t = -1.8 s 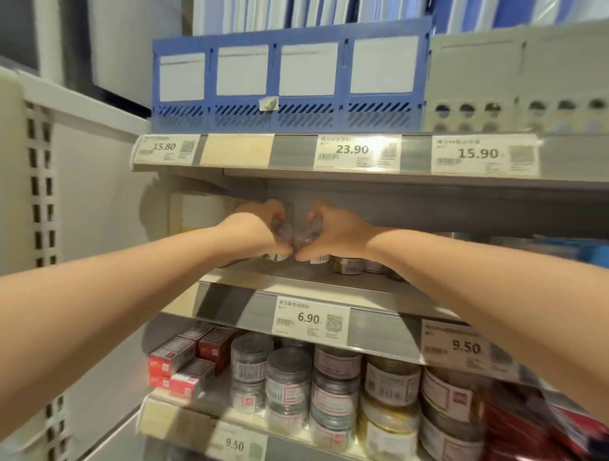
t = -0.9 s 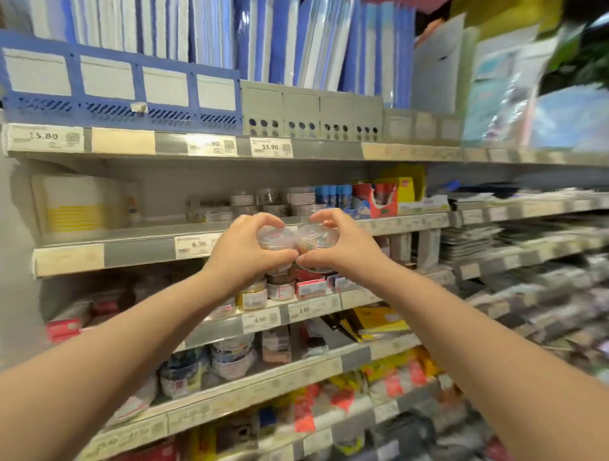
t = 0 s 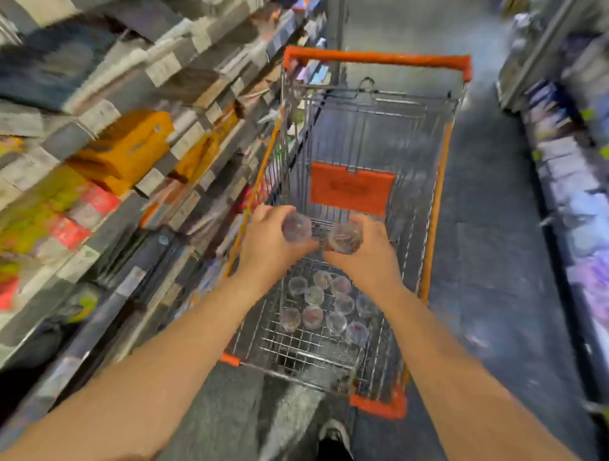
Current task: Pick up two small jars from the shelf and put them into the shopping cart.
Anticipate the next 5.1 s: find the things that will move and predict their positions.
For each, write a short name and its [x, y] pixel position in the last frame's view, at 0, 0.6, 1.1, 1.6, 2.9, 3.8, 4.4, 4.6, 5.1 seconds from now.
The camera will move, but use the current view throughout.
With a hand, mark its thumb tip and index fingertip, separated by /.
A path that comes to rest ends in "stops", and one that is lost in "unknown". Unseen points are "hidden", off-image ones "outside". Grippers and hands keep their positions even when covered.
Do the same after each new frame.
small clear jar of clips: [297, 227] [318, 328] [313, 337] hidden hidden hidden hidden hidden hidden
small clear jar of clips: [344, 237] [331, 334] [329, 346] hidden hidden hidden hidden hidden hidden
left hand: [318, 246]/[295, 211] [319, 341]/[319, 318] [314, 335]/[317, 318] [295, 277]/[298, 281] unknown
right hand: [320, 252]/[347, 214] [322, 346]/[339, 327] [331, 350]/[334, 330] [303, 285]/[304, 287] unknown

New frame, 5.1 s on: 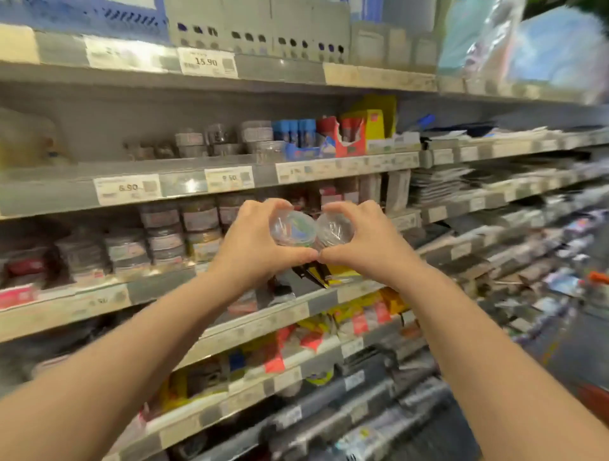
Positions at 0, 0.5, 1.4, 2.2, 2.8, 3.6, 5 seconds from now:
small jar of colored paper clips: [293, 230] [565, 405] outside hidden hidden hidden hidden
small jar of silver paper clips: [333, 231] outside outside hidden hidden hidden hidden
small jar of silver paper clips: hidden hidden hidden hidden [195, 144] [195, 144] [182, 121]
small jar of silver paper clips: hidden hidden hidden hidden hidden [218, 133] [201, 119]
left hand: [319, 250]/[296, 202] [588, 439]/[554, 387] outside [581, 410]/[577, 407] [237, 212]/[238, 217] [199, 146]/[188, 108] [198, 126]/[203, 109]
right hand: [313, 255]/[316, 205] outside outside [588, 418]/[576, 411] [269, 220]/[262, 222] [212, 136]/[202, 109] [200, 137]/[205, 113]

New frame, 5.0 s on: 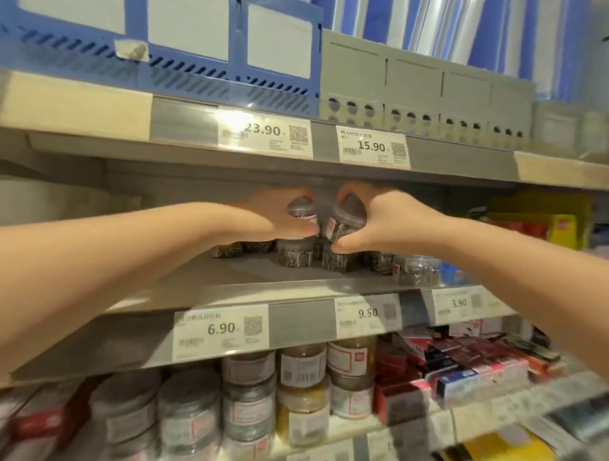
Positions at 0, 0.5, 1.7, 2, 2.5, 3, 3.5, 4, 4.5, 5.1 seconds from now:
small jar of silver paper clips: [301, 218] outside hidden hidden hidden hidden hidden hidden hidden hidden
small jar of silver paper clips: [344, 224] outside hidden hidden hidden hidden hidden hidden hidden hidden
small jar of silver paper clips: [401, 238] [401, 238] [401, 238] [401, 238] [401, 238] [401, 238] [401, 238] [401, 238] [401, 238] [389, 233]
left hand: [321, 226]/[328, 202] outside unknown
right hand: [328, 244]/[335, 208] outside unknown

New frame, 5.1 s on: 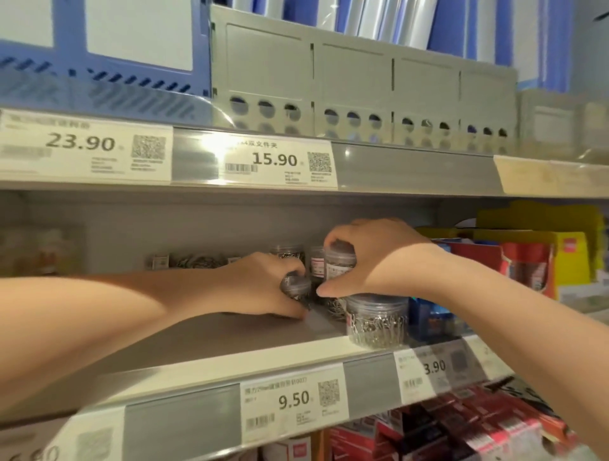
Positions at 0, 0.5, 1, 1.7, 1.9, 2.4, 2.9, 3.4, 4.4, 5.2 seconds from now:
small jar of silver paper clips: [343, 266] [387, 291] hidden hidden hidden hidden hidden hidden hidden hidden
left hand: [312, 311]/[311, 280] [334, 317]/[328, 259] unknown
right hand: [311, 287]/[317, 245] [326, 317]/[352, 232] unknown

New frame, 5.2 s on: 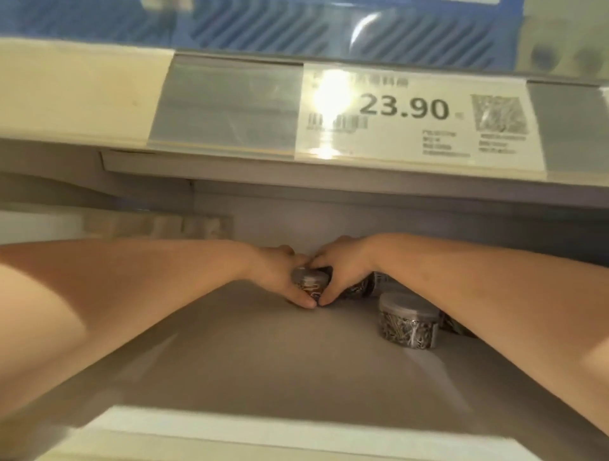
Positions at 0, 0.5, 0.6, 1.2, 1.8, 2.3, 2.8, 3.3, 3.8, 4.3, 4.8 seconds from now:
small jar of colored clips: [306, 283] [302, 295] [302, 295] [294, 274] [423, 326] hidden hidden hidden hidden hidden hidden
small jar of dark metal clips: [356, 285] [343, 277] [340, 278] [335, 277] outside hidden hidden hidden hidden hidden hidden
left hand: [317, 301]/[318, 259] [307, 313]/[307, 274] [315, 313]/[310, 281] [314, 298]/[304, 270] outside/[446, 287] unknown
right hand: [311, 303]/[302, 267] [349, 295]/[339, 253] [344, 295]/[337, 259] [339, 302]/[329, 258] outside unknown

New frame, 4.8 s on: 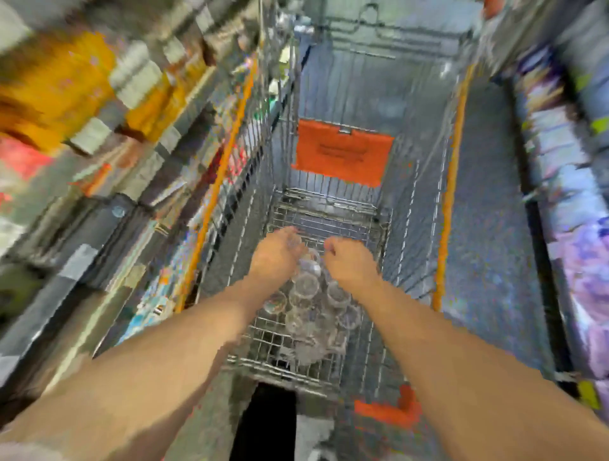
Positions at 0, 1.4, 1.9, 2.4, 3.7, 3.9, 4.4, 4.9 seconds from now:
small jar of silver paper clips: hidden hidden hidden hidden hidden outside [329, 198] [286, 252]
small jar of silver paper clips: hidden hidden hidden hidden hidden outside [348, 205] [358, 273]

